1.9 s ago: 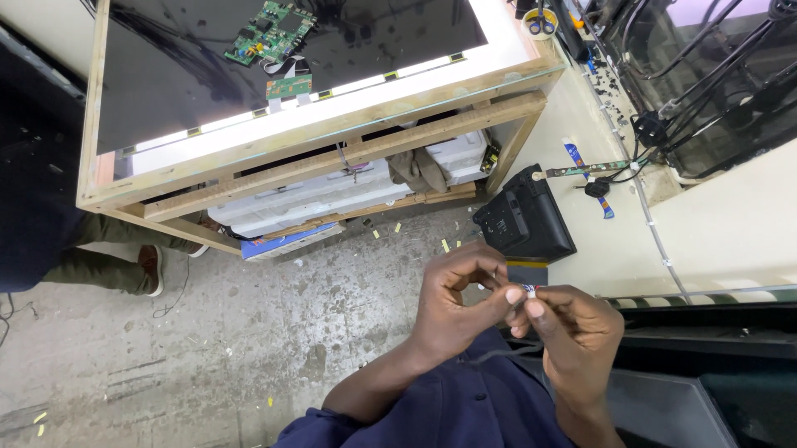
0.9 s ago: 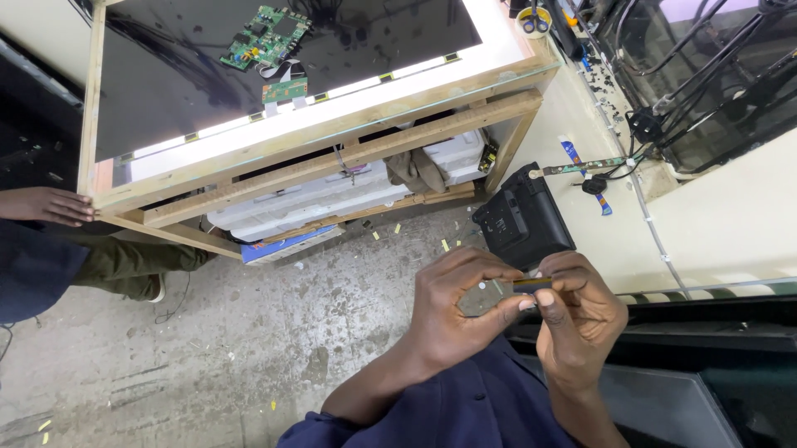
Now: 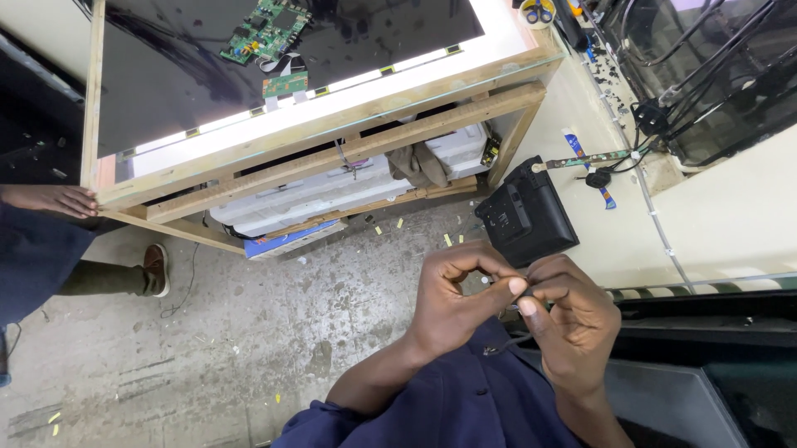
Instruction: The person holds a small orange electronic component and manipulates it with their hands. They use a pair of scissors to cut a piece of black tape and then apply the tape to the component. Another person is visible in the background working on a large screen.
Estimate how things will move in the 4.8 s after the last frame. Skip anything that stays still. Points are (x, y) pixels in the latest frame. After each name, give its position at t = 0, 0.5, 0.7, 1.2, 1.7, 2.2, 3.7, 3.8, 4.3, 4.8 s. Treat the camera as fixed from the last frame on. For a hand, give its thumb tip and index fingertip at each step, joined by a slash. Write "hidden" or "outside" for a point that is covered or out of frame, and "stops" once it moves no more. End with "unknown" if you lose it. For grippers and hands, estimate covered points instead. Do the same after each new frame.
small dark grey component with orange edge and white tab: (524, 291) (520, 298) (522, 299) (540, 302) (532, 283) (537, 283) (535, 300) (536, 300) (532, 302) (528, 306)
left hand: (525, 279)/(520, 284) (466, 247)/(469, 252) (487, 261)/(499, 290) (523, 294)/(547, 273) (515, 274)/(501, 282) (519, 283)/(510, 290) (525, 292)/(516, 292) (523, 291)/(518, 289) (517, 285)/(511, 294) (501, 293)/(509, 300)
right hand: (523, 296)/(530, 310) (533, 301)/(544, 317) (533, 303)/(547, 321) (551, 290)/(534, 313) (542, 301)/(509, 290) (538, 292)/(511, 317) (536, 301)/(541, 313) (535, 302)/(541, 311) (536, 302)/(551, 321) (530, 301)/(533, 313)

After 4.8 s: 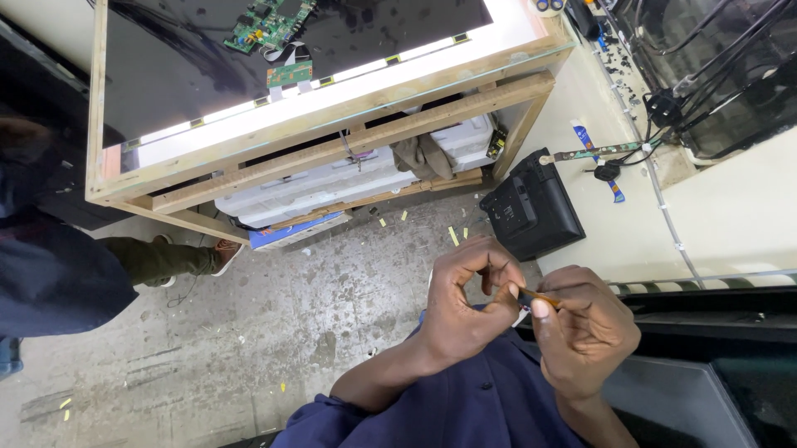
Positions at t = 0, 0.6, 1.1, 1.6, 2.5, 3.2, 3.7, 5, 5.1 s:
small dark grey component with orange edge and white tab: (537, 300) (543, 295) (542, 296) (535, 292) (512, 250) (508, 255) (522, 278) (533, 275) (539, 275)
left hand: (509, 287)/(517, 294) (515, 275)/(509, 283) (529, 280)/(524, 291) (522, 275)/(520, 283) (489, 242)/(496, 241) (515, 262)/(518, 275) (528, 285)/(507, 300) (521, 277)/(509, 286) (523, 281)/(514, 287)
right hand: (538, 295)/(541, 307) (548, 302)/(560, 314) (540, 299)/(550, 312) (534, 303)/(545, 311) (506, 308)/(489, 318) (502, 312)/(495, 321) (538, 284)/(540, 287) (531, 283)/(535, 299) (535, 284)/(542, 304)

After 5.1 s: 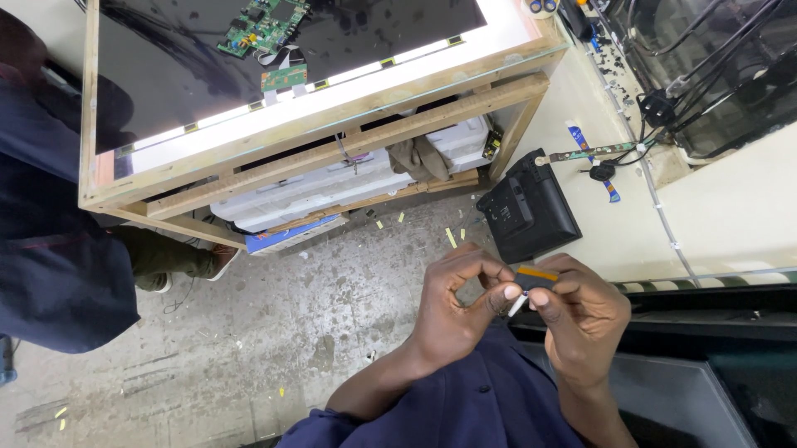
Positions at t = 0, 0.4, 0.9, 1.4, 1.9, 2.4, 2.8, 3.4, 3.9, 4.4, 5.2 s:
small dark grey component with orange edge and white tab: (536, 279) (542, 277) (530, 277) (532, 278) (525, 283) (531, 284) (532, 294) (528, 306) stops
right hand: (533, 287)/(540, 307) (541, 287)/(551, 312) (537, 291)/(533, 294) (538, 288)/(546, 297) (527, 292)/(527, 289) (533, 291)/(544, 303) (536, 300)/(548, 313) (531, 311)/(537, 320) (531, 311)/(535, 321) (532, 310)/(543, 323) (528, 307)/(532, 304)

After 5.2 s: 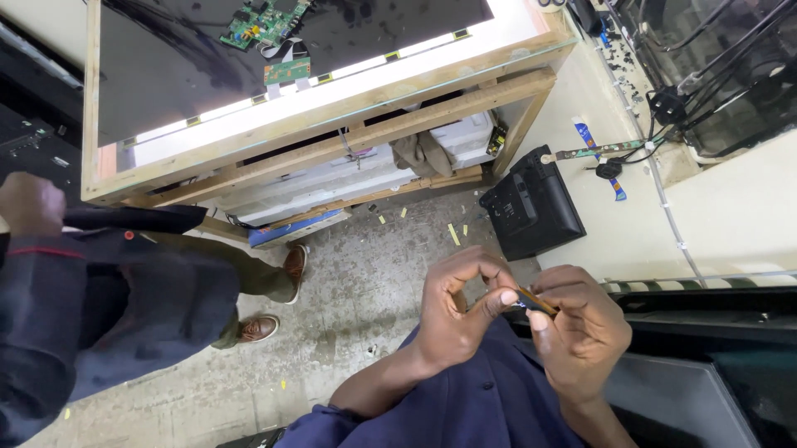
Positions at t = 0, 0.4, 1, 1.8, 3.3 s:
small dark grey component with orange edge and white tab: (536, 302) (550, 291) (538, 273) (546, 294) (548, 305)
left hand: (517, 290)/(515, 297) (526, 292)/(527, 294) (521, 275)/(524, 304) (530, 290)/(522, 295) (531, 304)/(526, 309)
right hand: (535, 308)/(539, 304) (544, 294)/(542, 302) (537, 281)/(522, 283) (543, 301)/(556, 322) (548, 317)/(548, 333)

